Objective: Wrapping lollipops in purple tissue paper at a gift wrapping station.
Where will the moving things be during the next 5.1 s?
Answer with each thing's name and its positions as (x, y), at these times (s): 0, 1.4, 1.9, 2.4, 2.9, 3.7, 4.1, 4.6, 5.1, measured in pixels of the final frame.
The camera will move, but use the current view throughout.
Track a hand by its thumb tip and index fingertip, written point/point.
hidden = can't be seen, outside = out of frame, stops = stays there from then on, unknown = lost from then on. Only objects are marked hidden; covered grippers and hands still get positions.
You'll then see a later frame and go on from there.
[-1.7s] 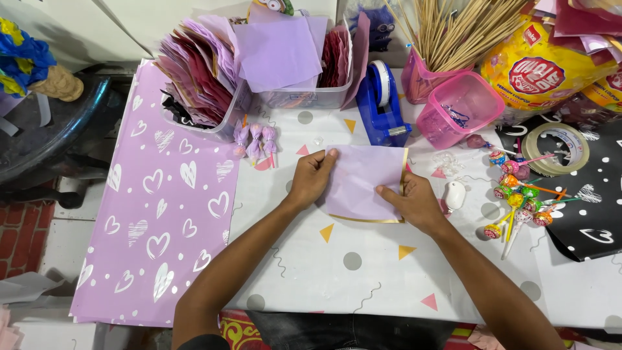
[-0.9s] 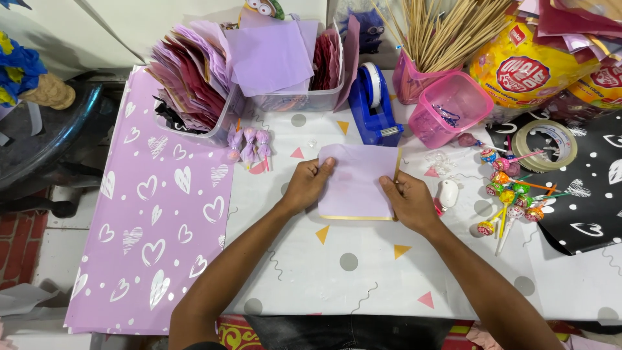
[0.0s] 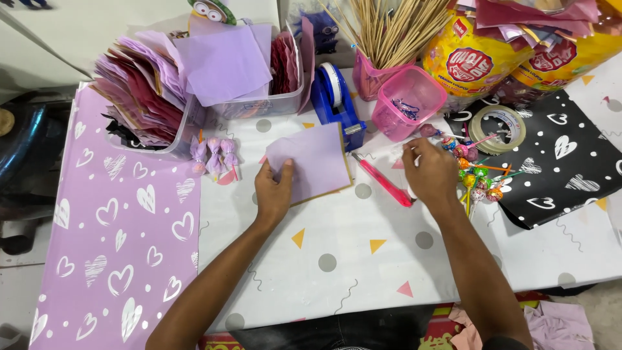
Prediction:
purple tissue square with gold edge: (310, 163) (278, 147) stops
blue lollipop with blue stick: (449, 144) (440, 135) (461, 127) (360, 187) (313, 196) stops
pink utility knife: (384, 182) (384, 182) (384, 182) (384, 182) (384, 182) (334, 191) (336, 191) (336, 189) (332, 187)
left hand: (290, 162)/(290, 163) (306, 177)/(300, 161) (308, 176)/(312, 170) (337, 196)/(348, 186) (312, 177)/(324, 187) (329, 191)/(333, 198) (330, 192)/(331, 201) (333, 189)/(335, 198) (333, 188)/(330, 204)
right hand: (408, 149)/(410, 150) (434, 135)/(440, 121) (461, 129)/(472, 114) (350, 190)/(366, 180) (355, 182)/(351, 173) (340, 192)/(341, 185) (339, 197)/(339, 183) stops

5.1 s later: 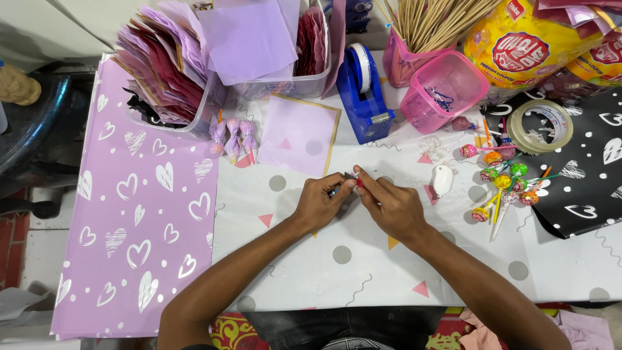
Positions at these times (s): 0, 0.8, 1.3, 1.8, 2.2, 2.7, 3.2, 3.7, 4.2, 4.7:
pink utility knife: (363, 186) (363, 186) (362, 184) (362, 185) (362, 185) (383, 176) (366, 187) (364, 188) (363, 187) (383, 175)
left hand: (353, 179)/(349, 195) (352, 179)/(348, 196) (351, 181)/(352, 196) (350, 181)/(345, 195) (351, 181)/(347, 197) (342, 177)/(354, 185) (348, 185)/(349, 187) (346, 182)/(355, 185) (348, 182)/(346, 195) (348, 178)/(356, 183)
right hand: (361, 188)/(359, 171) (361, 187)/(357, 170) (363, 187)/(358, 169) (362, 187)/(357, 170) (361, 188)/(356, 170) (375, 171)/(372, 157) (360, 186)/(357, 171) (361, 189)/(357, 172) (362, 188)/(356, 171) (376, 172)/(372, 153)

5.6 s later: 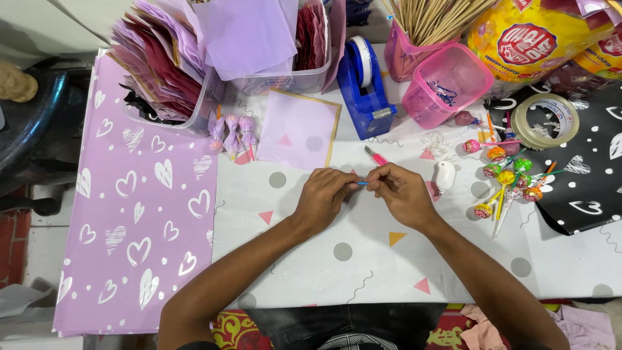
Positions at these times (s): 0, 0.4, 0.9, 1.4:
blue lollipop with blue stick: (357, 184) (356, 192) (348, 187) (330, 189)
left hand: (355, 182)/(359, 181) (351, 185)/(360, 187) (355, 183)/(359, 181) (354, 186)/(346, 192)
right hand: (372, 180)/(370, 183) (366, 185)/(366, 195) (376, 177)/(375, 180) (432, 143)/(428, 136)

